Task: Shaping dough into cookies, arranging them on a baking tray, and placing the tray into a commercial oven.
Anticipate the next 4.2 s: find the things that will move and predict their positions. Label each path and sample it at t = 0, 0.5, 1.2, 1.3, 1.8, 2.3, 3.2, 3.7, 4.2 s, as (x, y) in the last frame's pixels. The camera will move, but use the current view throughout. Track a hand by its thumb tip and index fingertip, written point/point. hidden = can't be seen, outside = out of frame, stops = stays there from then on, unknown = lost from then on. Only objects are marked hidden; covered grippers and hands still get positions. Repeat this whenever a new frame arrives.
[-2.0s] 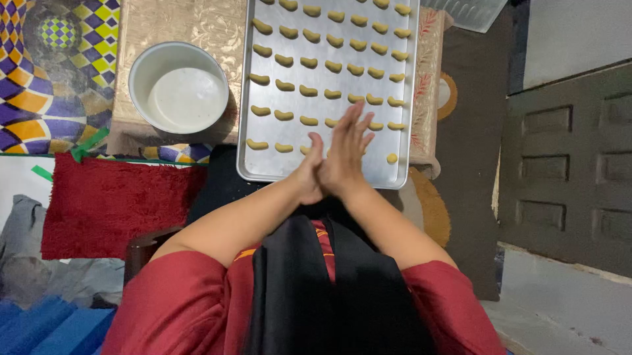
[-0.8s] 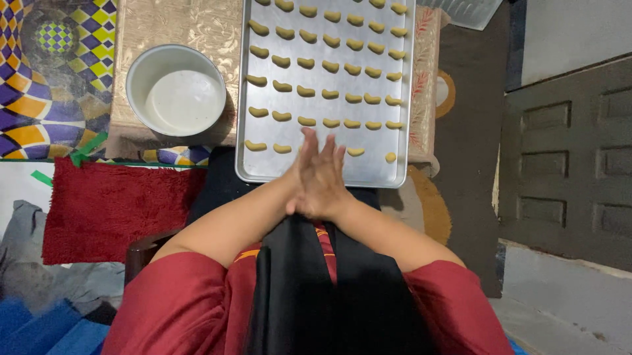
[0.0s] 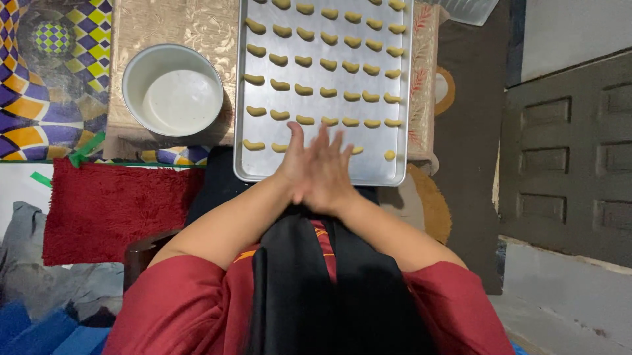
crescent-shaped dough piece: hidden hidden hidden hidden hidden (324, 163) (362, 154) (374, 151) (374, 151)
left hand: (286, 116)/(332, 120) (298, 127)/(336, 148) (297, 134)/(331, 126) (298, 137)/(349, 118) (306, 113)/(345, 107) (281, 124)/(345, 134) (326, 135)/(334, 148) (327, 139)/(329, 147) (325, 139)/(326, 145)
right hand: (282, 203)/(315, 137) (322, 137)/(355, 104) (320, 148)/(362, 108) (299, 203)/(336, 129) (310, 160)/(354, 114) (354, 168)/(348, 110) (349, 170)/(341, 170) (376, 154)/(374, 152) (384, 157)/(389, 151)

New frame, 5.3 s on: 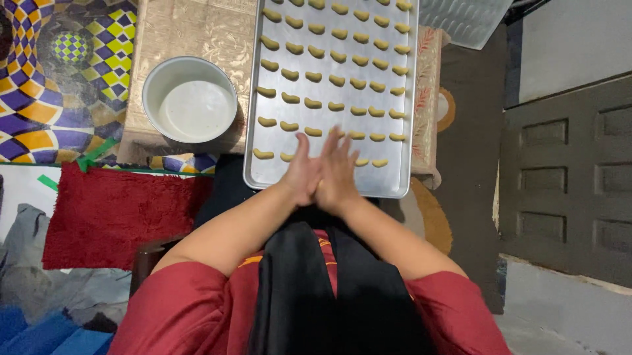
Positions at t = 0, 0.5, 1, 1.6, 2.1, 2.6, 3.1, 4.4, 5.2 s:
left hand: (299, 130)/(339, 148) (301, 131)/(346, 141) (300, 132)/(335, 148) (300, 157)/(321, 141) (308, 127)/(353, 145) (311, 138)/(346, 157) (301, 137)/(334, 145) (308, 132)/(342, 145) (303, 131)/(337, 144)
right hand: (301, 181)/(330, 136) (304, 173)/(333, 129) (301, 200)/(320, 145) (299, 189)/(326, 137) (308, 169)/(337, 127) (294, 186)/(321, 137) (300, 184)/(326, 140) (298, 195)/(324, 147) (299, 196)/(324, 144)

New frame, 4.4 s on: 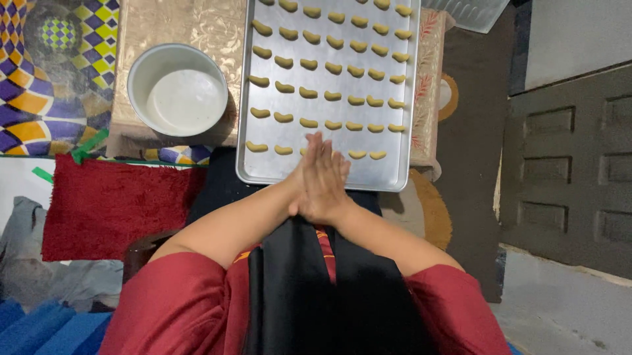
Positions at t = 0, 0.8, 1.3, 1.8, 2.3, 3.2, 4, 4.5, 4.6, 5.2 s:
left hand: (301, 126)/(338, 139) (296, 126)/(334, 138) (304, 134)/(351, 155) (299, 126)/(336, 136) (295, 122)/(344, 136) (302, 120)/(341, 126) (301, 132)/(345, 123) (299, 137)/(339, 131) (303, 127)/(348, 121) (295, 132)/(346, 139)
right hand: (293, 191)/(320, 141) (294, 192)/(319, 139) (308, 166)/(341, 122) (298, 181)/(319, 132) (312, 164)/(341, 124) (307, 181)/(336, 130) (318, 167)/(353, 125) (325, 165)/(356, 119) (308, 180)/(342, 129) (322, 175)/(326, 164)

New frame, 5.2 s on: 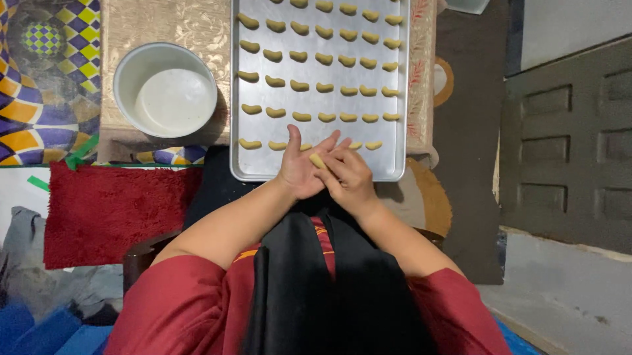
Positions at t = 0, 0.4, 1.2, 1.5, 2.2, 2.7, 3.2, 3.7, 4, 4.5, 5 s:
small yellow dough ball: (318, 162) (309, 175) (310, 174) (309, 177) (316, 168) (294, 150) (272, 134) (275, 139) (275, 141) (278, 140) (313, 161)
left hand: (286, 129)/(338, 133) (302, 132)/(325, 137) (299, 132)/(335, 145) (301, 136)/(339, 152) (316, 134)/(333, 147) (324, 138)/(337, 141) (255, 100)/(288, 100) (281, 118)/(287, 106) (275, 112)/(287, 108) (277, 111)/(293, 112) (290, 117)/(331, 132)
right hand: (314, 171)/(318, 160) (313, 178)/(310, 175) (310, 178)/(310, 171) (308, 181)/(308, 173) (315, 151)/(323, 124) (313, 166)/(313, 162) (345, 162)/(344, 157) (328, 172)/(334, 161) (335, 170)/(334, 161) (333, 170)/(337, 164) (325, 162)/(331, 118)

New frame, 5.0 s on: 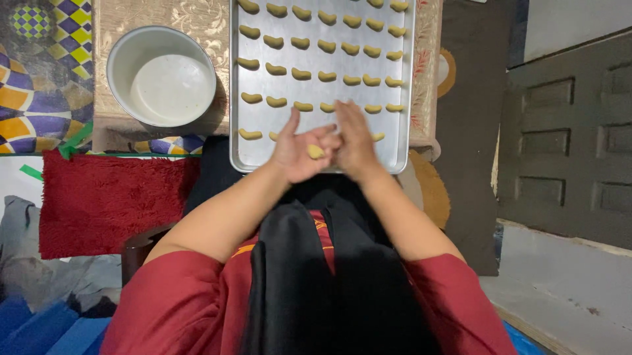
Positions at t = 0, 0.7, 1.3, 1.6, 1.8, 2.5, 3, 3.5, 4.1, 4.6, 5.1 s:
left hand: (291, 106)/(334, 122) (296, 113)/(349, 133) (287, 112)/(344, 124) (286, 114)/(346, 115) (290, 171)/(337, 122) (304, 115)/(356, 127) (297, 111)/(347, 120) (299, 107)/(357, 124) (293, 148)/(324, 118) (293, 107)/(353, 121) (301, 113)/(347, 126)
right hand: (328, 153)/(334, 107) (310, 144)/(342, 100) (301, 169)/(338, 110) (284, 217)/(308, 137) (300, 171)/(336, 108) (303, 171)/(341, 107) (295, 190)/(322, 125) (320, 150)/(348, 103) (306, 148)/(334, 109) (314, 151)/(345, 103) (299, 159)/(333, 106)

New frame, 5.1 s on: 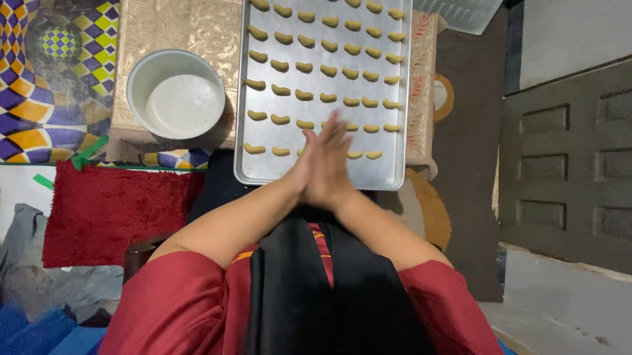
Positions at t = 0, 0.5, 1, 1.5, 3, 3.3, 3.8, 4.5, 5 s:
small yellow dough ball: hidden hidden hidden (324, 166) (316, 177) (317, 176) (319, 173) (322, 169) hidden
left hand: (303, 130)/(346, 143) (288, 126)/(334, 133) (297, 127)/(346, 139) (289, 129)/(347, 150) (292, 124)/(341, 139) (286, 121)/(346, 140) (295, 126)/(352, 144) (293, 127)/(349, 142) (298, 133)/(345, 144)
right hand: (300, 172)/(332, 124) (295, 196)/(323, 136) (325, 149)/(350, 114) (380, 140)/(366, 105) (292, 192)/(325, 132) (286, 201)/(312, 139) (312, 159)/(340, 119) (312, 163)/(336, 121) (296, 173)/(333, 122)

